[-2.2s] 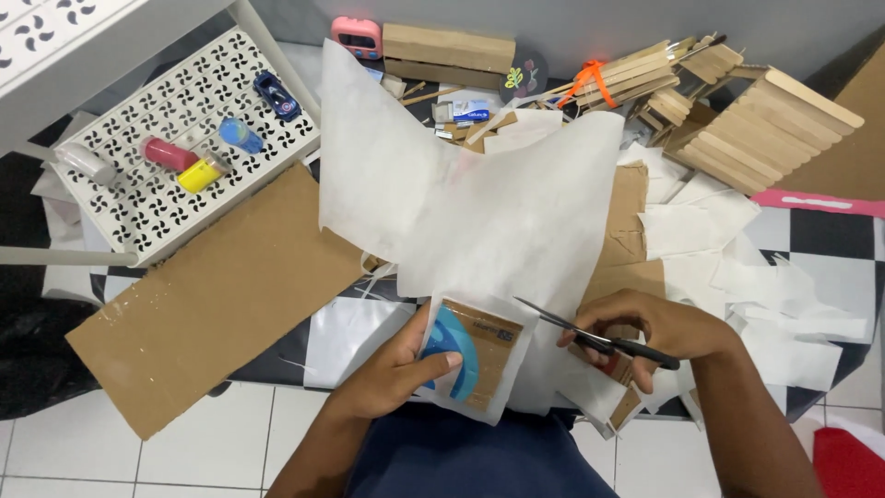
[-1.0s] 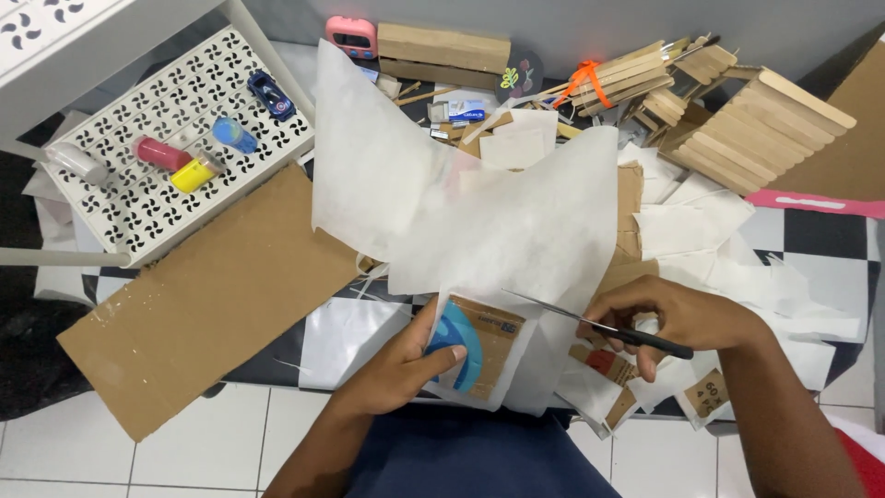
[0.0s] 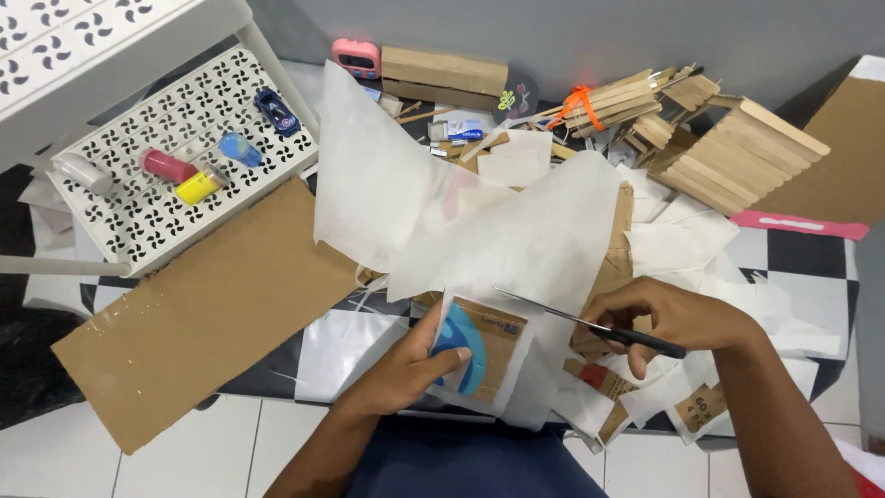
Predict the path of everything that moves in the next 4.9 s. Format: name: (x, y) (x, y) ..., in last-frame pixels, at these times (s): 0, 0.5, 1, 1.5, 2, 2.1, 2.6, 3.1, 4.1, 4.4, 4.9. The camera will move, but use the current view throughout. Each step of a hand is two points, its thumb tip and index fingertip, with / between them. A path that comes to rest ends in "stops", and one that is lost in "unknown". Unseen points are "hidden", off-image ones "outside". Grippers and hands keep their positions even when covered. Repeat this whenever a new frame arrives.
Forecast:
black-handled scissors: (597, 328) (596, 314) (592, 314) (580, 312) (574, 311) (572, 311) (566, 312) (557, 311) (555, 320) (555, 323) (557, 397)
blue-printed cardboard piece with white backing: (478, 353) (477, 344) (478, 348) (485, 352) (488, 356) (487, 356) (490, 362) (495, 368) (506, 377) (505, 378) (529, 354)
large translucent white sheet: (459, 224) (436, 218) (435, 219) (437, 220) (435, 221) (434, 221) (428, 223) (428, 225) (435, 233) (433, 234) (455, 221)
left hand: (464, 348)/(457, 285) (462, 340)/(466, 280) (463, 342)/(468, 284) (466, 347)/(470, 285) (470, 352)/(480, 291) (469, 352)/(480, 297) (472, 360)/(485, 300) (478, 364)/(494, 308) (486, 375)/(505, 330) (486, 377)/(503, 320) (508, 356)/(531, 308)
right hand: (626, 380)/(580, 339) (617, 367)/(583, 330) (612, 365)/(577, 326) (597, 359)/(563, 326) (594, 365)/(559, 321) (595, 361)/(559, 318) (581, 358)/(554, 322) (581, 368)/(543, 323) (584, 372)/(544, 331) (586, 372)/(546, 335) (623, 449)/(553, 441)

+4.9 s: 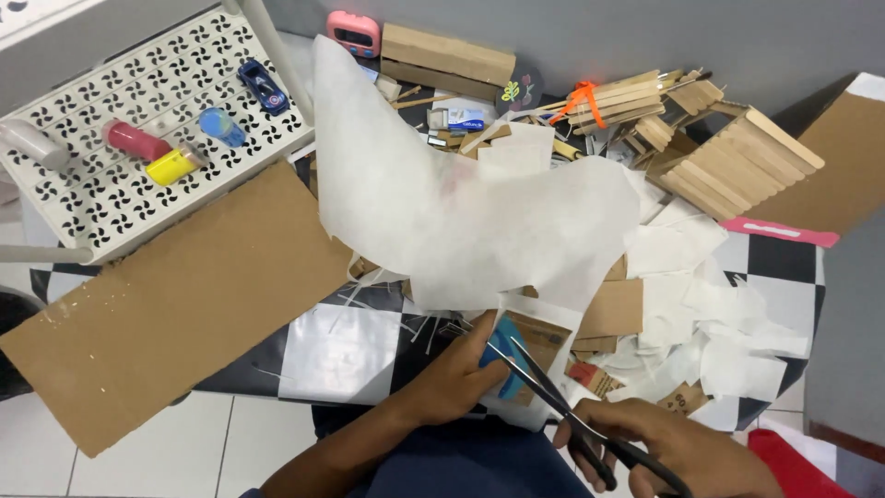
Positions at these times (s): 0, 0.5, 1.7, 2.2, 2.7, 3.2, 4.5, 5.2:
black-handled scissors: (560, 404) (542, 395) (524, 368) (511, 379) (640, 345) (516, 294) (503, 302) (503, 302)
blue-printed cardboard piece with white backing: (528, 357) (535, 342) (542, 340) (534, 341) (491, 346) (423, 226) (462, 229) (489, 250)
large translucent white sheet: (467, 221) (477, 219) (462, 220) (461, 221) (563, 214) stops
left hand: (507, 359)/(530, 309) (519, 346)/(525, 342) (529, 381)/(535, 327) (523, 363)/(500, 380) (474, 350)/(487, 303) (416, 234)/(397, 179) (454, 213)/(460, 193) (475, 249)/(489, 207)
right hand: (635, 463)/(550, 445) (581, 442)/(505, 415) (551, 387)/(492, 379) (537, 420)/(483, 397) (632, 403)/(616, 313) (509, 297)/(518, 249) (496, 238)/(504, 227) (519, 247)/(520, 230)

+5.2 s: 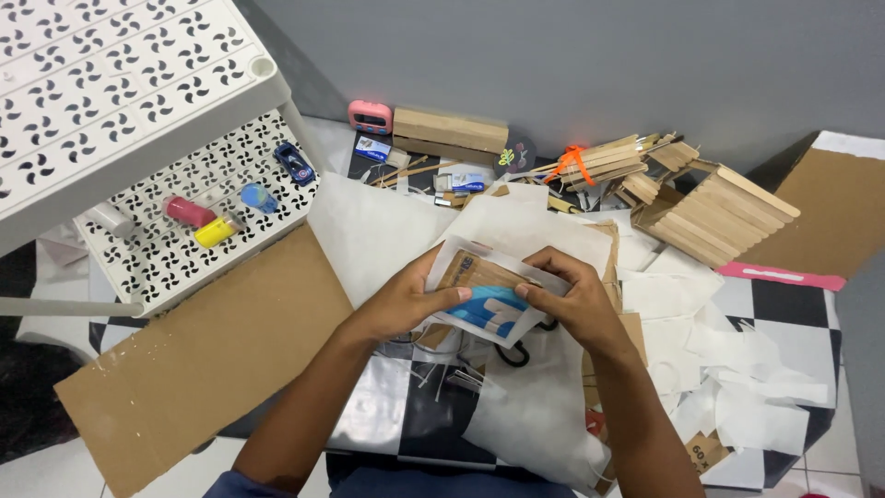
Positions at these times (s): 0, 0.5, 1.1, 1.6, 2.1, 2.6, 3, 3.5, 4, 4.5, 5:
black-handled scissors: (507, 347) (506, 328) (518, 327) (513, 335) (514, 337) (515, 334) stops
blue-printed cardboard piece with white backing: (487, 293) (443, 266) (411, 257) (427, 256) (433, 263) (434, 265) (433, 265) (434, 266) (434, 267) (437, 273) (441, 279)
left hand: (472, 292)/(485, 255) (423, 268)/(417, 219) (389, 267)/(376, 219) (404, 270)/(387, 223) (410, 276)/(394, 229) (412, 277)/(395, 230) (411, 277)/(394, 229) (413, 278)/(396, 230) (413, 279)/(396, 231) (416, 284)/(399, 235) (419, 288)/(405, 240)
right hand: (516, 291)/(517, 275) (514, 341)/(522, 310) (535, 348)/(510, 312) (517, 399)/(491, 317) (518, 402)/(491, 322) (516, 401)/(494, 321) (510, 400)/(494, 323) stops

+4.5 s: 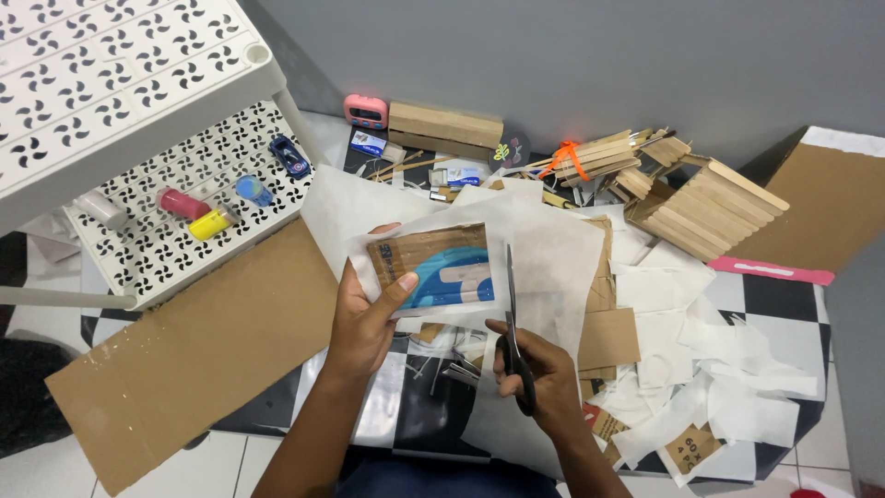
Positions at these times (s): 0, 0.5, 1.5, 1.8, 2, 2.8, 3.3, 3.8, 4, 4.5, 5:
black-handled scissors: (512, 326) (514, 325) (518, 324) (516, 321) (516, 319) (517, 316) (518, 313) (520, 309) (522, 312) (561, 299) (582, 286)
blue-printed cardboard piece with white backing: (431, 267) (435, 273) (437, 279) (437, 279) (436, 280) (440, 288) (440, 288) (440, 288) (444, 292) (458, 308) (481, 309)
left hand: (410, 278)/(393, 230) (413, 281)/(400, 234) (416, 288)/(402, 242) (414, 288)/(402, 242) (414, 288)/(400, 242) (417, 296)/(407, 249) (417, 296)/(407, 250) (418, 296)/(407, 250) (422, 298)/(413, 253) (434, 307)/(437, 260) (411, 307)/(435, 266)
right hand: (501, 392)/(491, 322) (504, 388)/(490, 320) (503, 387)/(495, 356) (503, 384)/(497, 357) (503, 382)/(500, 361) (507, 381)/(500, 359) (506, 377)/(501, 354) (503, 374)/(501, 349) (511, 378)/(505, 357) (534, 369)/(537, 284) (532, 313)/(549, 279)

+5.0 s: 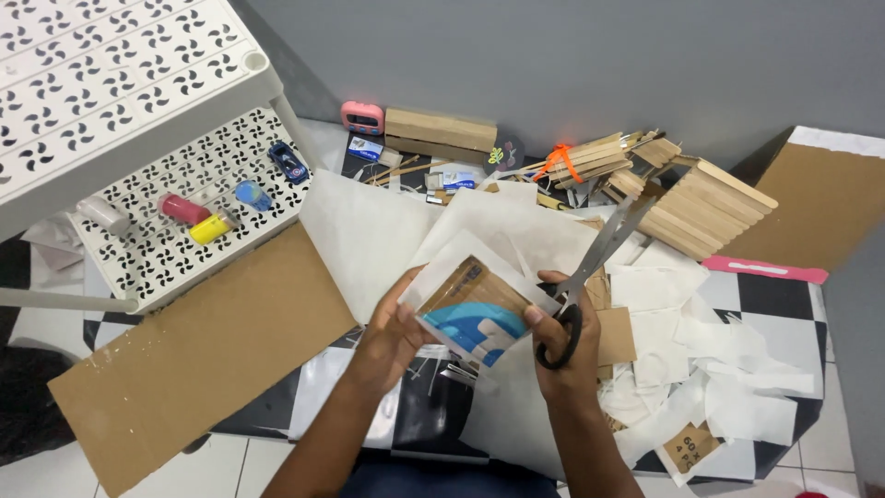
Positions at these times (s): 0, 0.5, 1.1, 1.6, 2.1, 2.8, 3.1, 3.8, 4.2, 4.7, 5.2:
black-handled scissors: (575, 284) (547, 283) (500, 334) (502, 336) (502, 338) (504, 337) (503, 335) (500, 329) stops
blue-printed cardboard piece with white backing: (477, 307) (454, 290) (409, 258) (414, 262) (411, 261) (412, 263) (412, 264) (416, 267) (417, 270) (422, 273) (428, 281)
left hand: (407, 305)/(432, 266) (451, 295)/(442, 289) (406, 274)/(407, 251) (412, 275)/(412, 260) (410, 274)/(409, 252) (411, 277)/(412, 259) (410, 277)/(409, 254) (413, 281)/(413, 255) (415, 282)/(413, 255) (420, 285)/(418, 260) (426, 292)/(427, 273)
right hand: (526, 311)/(543, 277) (503, 305)/(522, 272) (501, 395)/(479, 333) (505, 399)/(480, 335) (505, 401)/(478, 334) (503, 400)/(482, 338) (499, 394)/(482, 338) (497, 388)/(480, 333) (496, 388)/(480, 331) (496, 384)/(480, 329) (495, 382)/(493, 357)

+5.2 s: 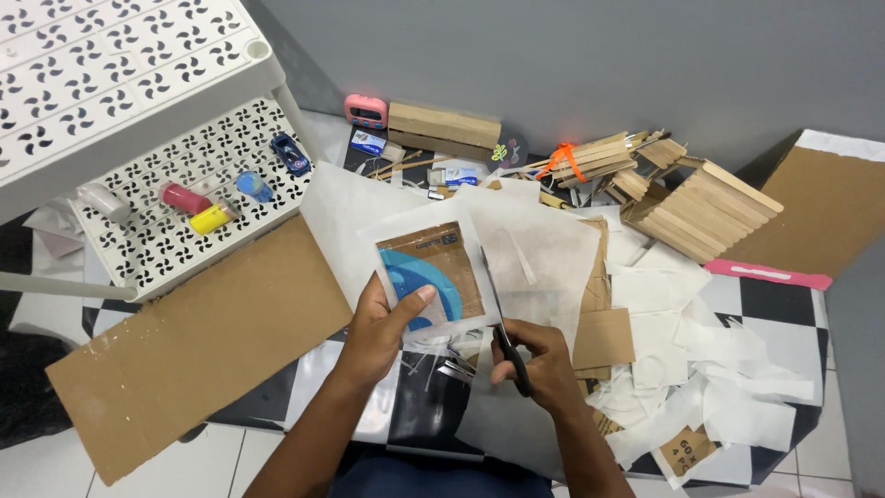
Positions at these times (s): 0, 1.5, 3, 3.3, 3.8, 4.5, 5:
blue-printed cardboard piece with white backing: (429, 277) (440, 290) (416, 263) (412, 254) stops
left hand: (426, 288)/(427, 269) (438, 300)/(428, 296) (415, 277)/(413, 249) stops
right hand: (493, 380)/(492, 355) (486, 369)/(484, 316) (500, 390)/(478, 320) (501, 399)/(475, 327) (499, 395)/(476, 328) stops

